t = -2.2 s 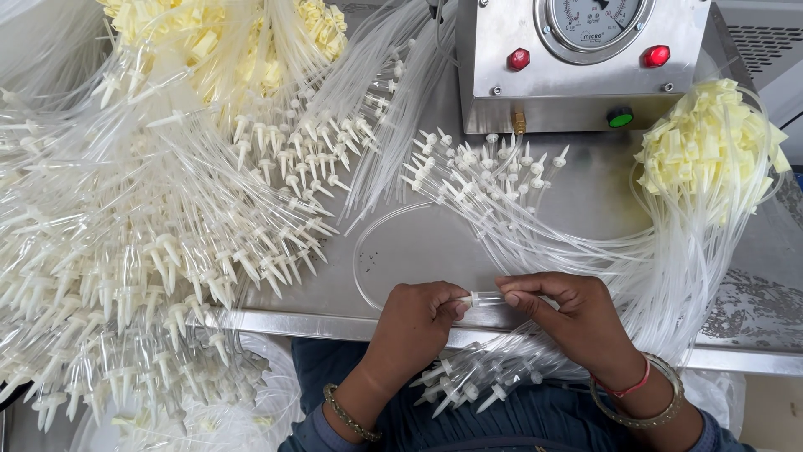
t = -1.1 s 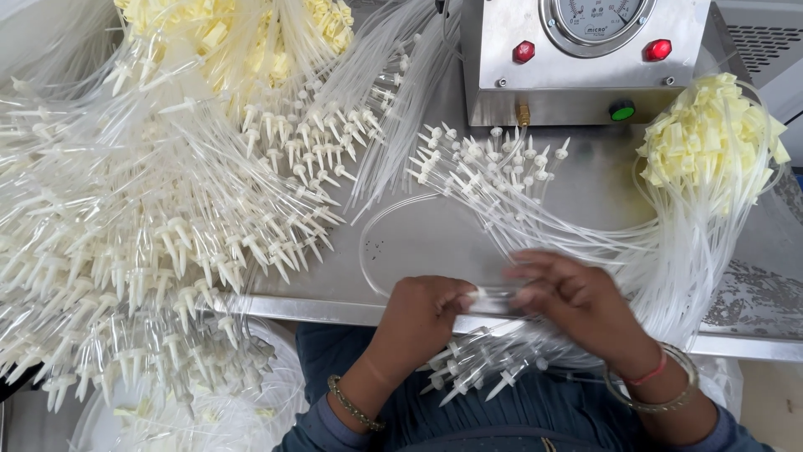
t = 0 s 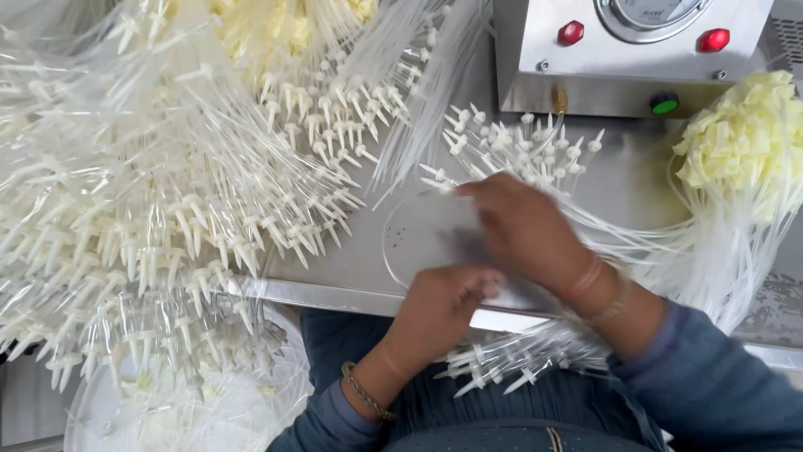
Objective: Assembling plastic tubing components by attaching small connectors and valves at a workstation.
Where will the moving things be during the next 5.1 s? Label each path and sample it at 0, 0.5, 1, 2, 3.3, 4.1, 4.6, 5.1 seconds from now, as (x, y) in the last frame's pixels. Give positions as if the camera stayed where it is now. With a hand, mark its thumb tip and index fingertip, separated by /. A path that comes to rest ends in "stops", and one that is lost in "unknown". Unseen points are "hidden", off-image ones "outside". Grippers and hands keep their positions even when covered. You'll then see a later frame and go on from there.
clear IV tube with white spike: (449, 187) (503, 268) (502, 278) (498, 278) hidden hidden hidden hidden
clear IV tube with white spike: (440, 175) (440, 175) (440, 175) (440, 175) (472, 208) (468, 242) (495, 279) (495, 283)
left hand: (480, 293)/(498, 279) (482, 278)/(498, 263) (485, 286)/(497, 274) (492, 283)/(491, 286) (459, 260)/(470, 246) (456, 258)/(468, 245) (479, 286)/(486, 281) (482, 290)/(485, 286)
right hand: (488, 214)/(464, 195) (551, 263)/(525, 250) (552, 256)/(534, 247) (539, 272)/(525, 256) (511, 224)/(487, 206) (538, 249)/(525, 229) (519, 288)/(507, 274) (515, 291)/(504, 280)

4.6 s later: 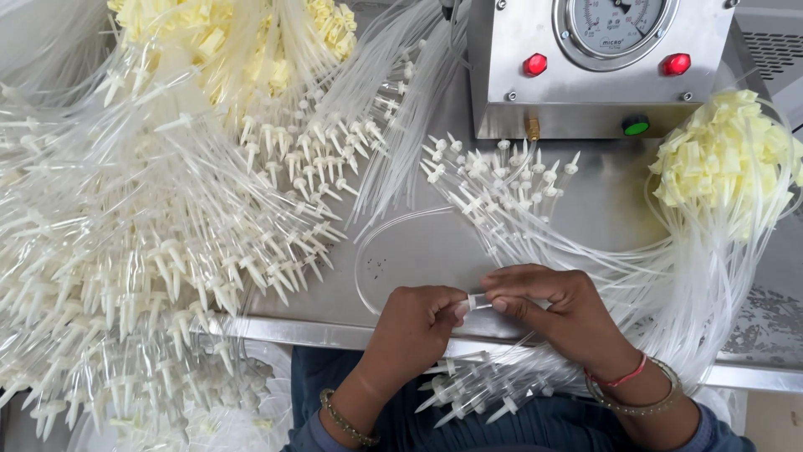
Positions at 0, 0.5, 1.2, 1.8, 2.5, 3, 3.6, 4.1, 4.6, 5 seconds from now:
clear IV tube with white spike: hidden hidden hidden (476, 257) (483, 278) (467, 280) (472, 301) (474, 301) (475, 298) hidden
left hand: (463, 308)/(469, 303) (466, 311)/(469, 307) (462, 309)/(469, 297) (444, 281)/(456, 265) (454, 297)/(469, 278) (448, 299)/(463, 282) (464, 307)/(469, 300) (466, 307)/(467, 305) (464, 303)/(468, 296) (477, 329)/(488, 316)
right hand: (502, 308)/(490, 294) (498, 311)/(488, 301) (504, 270)/(490, 253) (513, 257)/(473, 239) (525, 284)/(483, 266) (537, 267)/(520, 256) (507, 301)/(498, 291) (507, 301)/(497, 293) (523, 286)/(510, 269) (492, 255)/(484, 227)

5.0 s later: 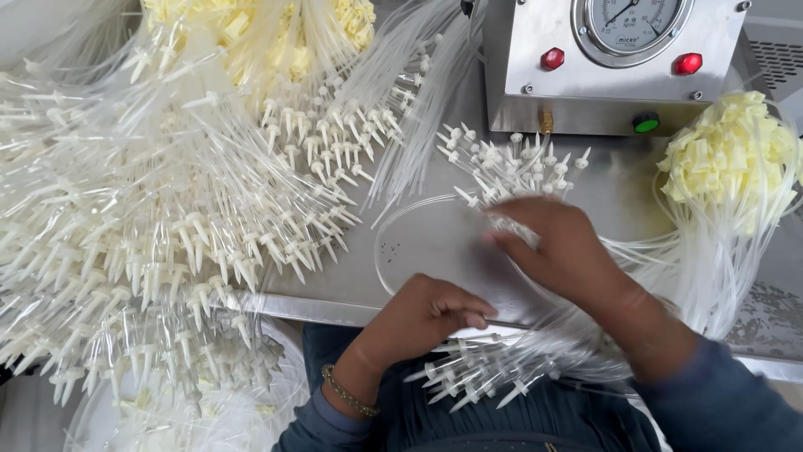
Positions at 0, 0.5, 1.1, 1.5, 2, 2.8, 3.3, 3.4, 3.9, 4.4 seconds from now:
clear IV tube with white spike: (473, 201) (482, 264) (464, 263) (490, 283) (488, 281) (488, 281) (490, 282) (505, 261) hidden hidden
clear IV tube with white spike: hidden (471, 219) (471, 219) (471, 219) (471, 219) (471, 219) (471, 219) (471, 219) (452, 237) (491, 270)
left hand: (479, 314)/(489, 302) (457, 272)/(469, 256) (451, 272)/(460, 264) (477, 293)/(484, 290) (477, 285)/(481, 283) (479, 285)/(482, 282) (470, 287)/(484, 273) (454, 280)/(472, 261) (468, 289)/(482, 277) (470, 279)/(482, 266)
right hand: (497, 241)/(489, 214) (530, 273)/(495, 248) (512, 266)/(501, 240) (523, 272)/(513, 263) (520, 277)/(510, 263) (520, 276)/(510, 264) (529, 275)/(515, 262) (542, 259)/(530, 248) (485, 270)/(468, 244) (536, 273)/(508, 258)

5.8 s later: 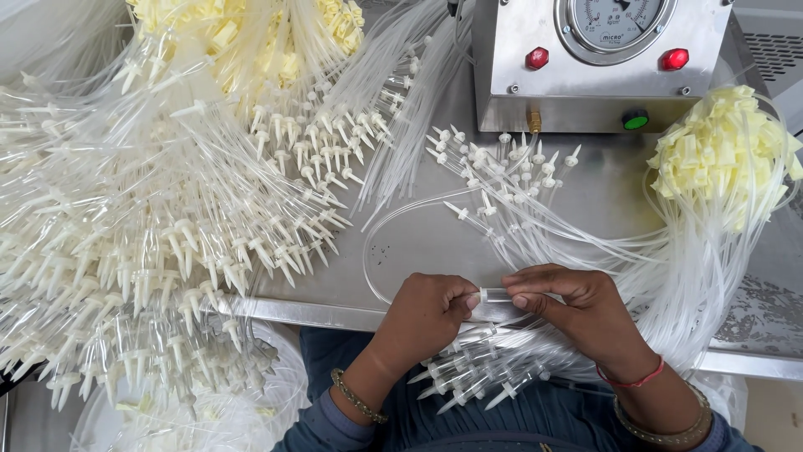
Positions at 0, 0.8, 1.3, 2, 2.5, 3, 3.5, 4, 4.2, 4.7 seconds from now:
clear IV tube with white spike: (463, 213) (463, 213) (467, 214) (491, 271) (476, 279) (482, 290) (483, 292) (486, 288) stops
left hand: (476, 299)/(478, 299) (474, 295)/(478, 288) (484, 322)/(490, 313) (464, 281)/(474, 272) (470, 290)/(474, 293) (476, 297)/(476, 298) (477, 297)/(479, 297) (482, 292)/(481, 290) (481, 295)/(479, 291) (477, 301)/(483, 299)
right hand: (522, 303)/(512, 290) (531, 289)/(518, 279) (477, 245)/(470, 224) (527, 269)/(500, 255) (509, 278)/(487, 262) (528, 274)/(515, 265) (521, 291)/(511, 281) (520, 284)/(510, 273) (521, 284)/(510, 271) (523, 277)/(513, 265)

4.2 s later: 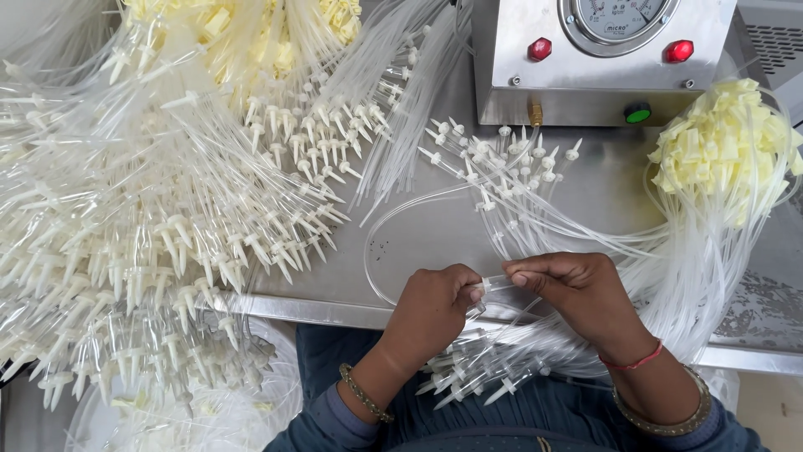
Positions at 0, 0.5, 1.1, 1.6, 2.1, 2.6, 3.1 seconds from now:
clear looped test hose: (370, 232) (370, 227) (377, 230) (377, 228) (377, 224) (377, 226) (387, 222)
clear IV tube with white spike: (488, 284) (491, 284) (496, 269) (498, 269) (499, 266) (499, 266) (510, 291)
left hand: (481, 291)/(479, 287) (477, 297)/(483, 295) (487, 275)/(479, 258) (490, 275)/(486, 255) (488, 274)/(486, 263) (484, 276)/(489, 272) (500, 291)/(501, 294)
right hand: (521, 279)/(510, 267) (524, 273)/(513, 260) (519, 252)/(511, 245) (518, 252)/(510, 246) (539, 240)/(526, 238) (551, 239)/(531, 238) (560, 291)/(547, 282)

